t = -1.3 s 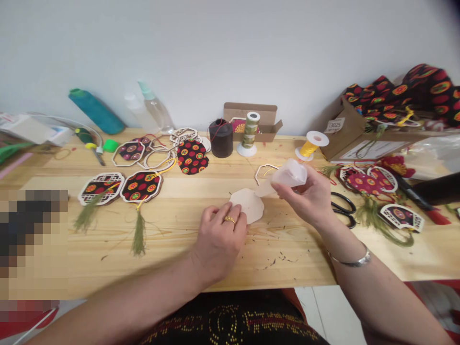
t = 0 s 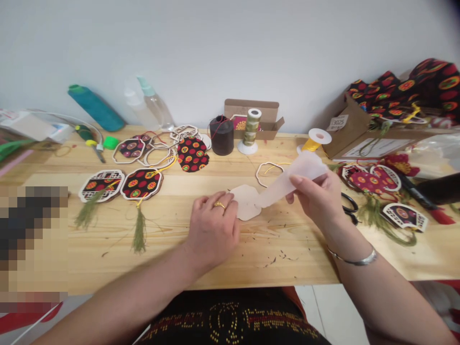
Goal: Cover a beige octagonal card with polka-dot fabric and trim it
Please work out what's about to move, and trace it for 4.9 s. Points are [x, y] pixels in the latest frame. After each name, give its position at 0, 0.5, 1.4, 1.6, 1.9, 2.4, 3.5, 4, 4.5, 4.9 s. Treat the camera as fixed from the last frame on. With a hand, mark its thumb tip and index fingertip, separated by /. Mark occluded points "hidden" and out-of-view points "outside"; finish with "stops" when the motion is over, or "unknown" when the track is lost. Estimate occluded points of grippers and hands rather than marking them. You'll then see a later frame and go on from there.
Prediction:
translucent glue bottle: [293, 178] [284, 186] [278, 194] [282, 192] [285, 188] [277, 197] [264, 186] [255, 184] stops
left hand: [234, 213]/[239, 206] [231, 207]/[234, 207] [232, 207]/[234, 208] [232, 206]/[233, 207] [232, 207]/[233, 207] [232, 206]/[232, 206] [212, 199]/[220, 177] [213, 199]/[216, 175] stops
right hand: [287, 178]/[291, 179] [273, 191]/[283, 186] [265, 205]/[278, 199] [269, 201]/[281, 197] [273, 197]/[286, 194] [262, 210]/[280, 205] [251, 195]/[263, 187] [241, 192]/[256, 189] [247, 197]/[260, 191] [243, 197]/[256, 190]

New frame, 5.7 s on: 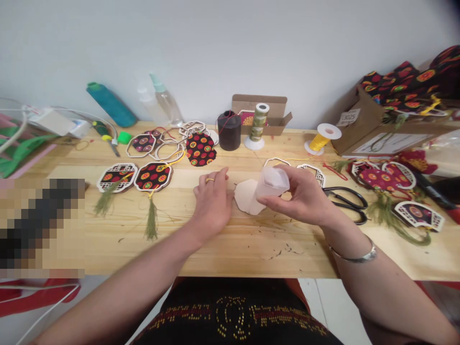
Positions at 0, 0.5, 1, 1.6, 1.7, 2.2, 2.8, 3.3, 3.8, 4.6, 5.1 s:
translucent glue bottle: [272, 185] [285, 172] [285, 161] [270, 169] [275, 167] [289, 164] [281, 168] [306, 142] [328, 126] [253, 176] [294, 121]
left hand: [228, 191]/[229, 171] [228, 192]/[227, 171] [229, 191]/[227, 171] [228, 192]/[227, 171] [228, 192]/[227, 171] [229, 191]/[229, 171] [228, 192]/[228, 172] [229, 190]/[227, 171] [228, 189]/[229, 170] [248, 188]/[252, 177] [208, 163]/[210, 158]
right hand: [259, 199]/[269, 191] [273, 184]/[281, 178] [272, 170]/[281, 165] [258, 176]/[269, 171] [263, 173]/[272, 168] [275, 173]/[284, 170] [266, 179]/[273, 173] [313, 135]/[304, 143] [328, 102]/[311, 97] [256, 191]/[248, 181] [283, 129]/[286, 133]

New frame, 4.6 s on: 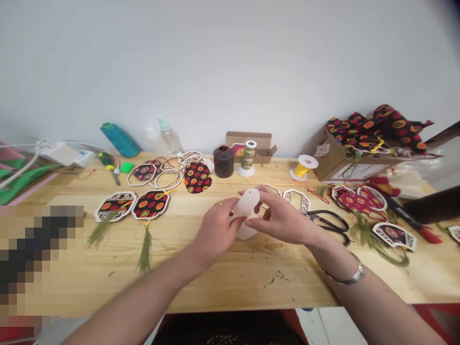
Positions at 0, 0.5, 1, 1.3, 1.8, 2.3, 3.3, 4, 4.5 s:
translucent glue bottle: [244, 205] [278, 154] [276, 157] stops
black polka-dot fabric piece: [198, 177] [198, 175] [198, 178] [239, 198] [250, 206] [250, 210] [242, 199] [221, 189] [238, 205]
left hand: [241, 214]/[244, 204] [205, 191]/[206, 186] [201, 189]/[204, 190] [228, 200]/[232, 197] [230, 193]/[234, 189] [242, 207]/[242, 205] [232, 199]/[232, 194] [215, 188]/[214, 184] [232, 201]/[236, 195]
right hand: [248, 218]/[240, 208] [271, 160]/[273, 163] unknown

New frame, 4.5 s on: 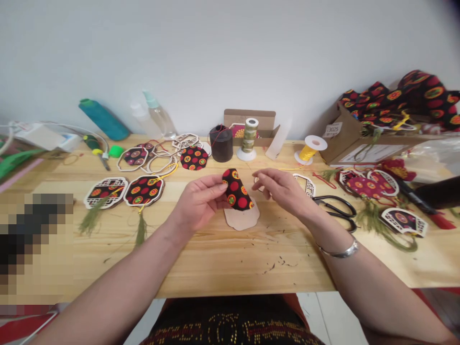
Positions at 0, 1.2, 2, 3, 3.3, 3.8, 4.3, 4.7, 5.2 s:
black polka-dot fabric piece: [236, 191] [247, 195] [247, 195] [243, 203] [243, 212] stops
left hand: [230, 186]/[234, 180] [237, 194]/[242, 184] [233, 197]/[241, 184] [236, 198]/[231, 200] [233, 208]/[229, 211] [229, 208]/[224, 215] stops
right hand: [259, 178]/[250, 179] [257, 185]/[260, 186] [255, 184]/[261, 186] [251, 196]/[258, 197] [254, 202]/[256, 206] [255, 202]/[257, 207] stops

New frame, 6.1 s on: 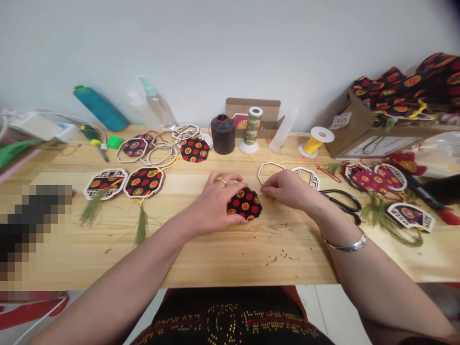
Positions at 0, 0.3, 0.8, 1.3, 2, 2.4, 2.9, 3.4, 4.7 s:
left hand: [245, 218]/[247, 186] [246, 208]/[248, 188] [225, 187]/[234, 175] [222, 197]/[230, 171] [224, 196]/[228, 171] unknown
right hand: [268, 191]/[269, 201] [269, 194]/[273, 204] [252, 206]/[245, 184] [249, 198]/[243, 194] [250, 195]/[243, 191] [250, 195]/[243, 191] [250, 209]/[246, 188] [252, 208]/[246, 187] [254, 211]/[245, 184]

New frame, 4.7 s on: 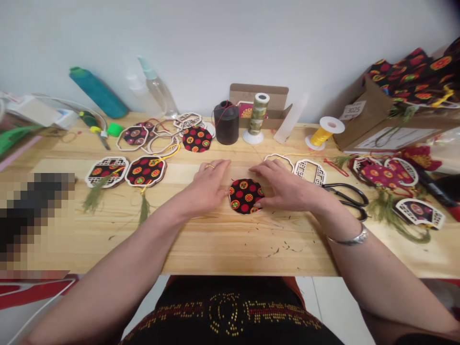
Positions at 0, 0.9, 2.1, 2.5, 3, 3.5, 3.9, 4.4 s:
left hand: [228, 188]/[229, 162] [227, 188]/[228, 162] [243, 202]/[254, 191] [246, 203]/[258, 191] [234, 187]/[238, 185] [231, 180]/[237, 179] [231, 185]/[240, 185] [237, 197]/[240, 196]
right hand: [256, 203]/[248, 175] [258, 202]/[249, 174] [259, 201]/[249, 174] [259, 197]/[250, 174] [249, 183]/[255, 170] [258, 180]/[249, 176] [248, 189]/[239, 191] [250, 196]/[244, 195]

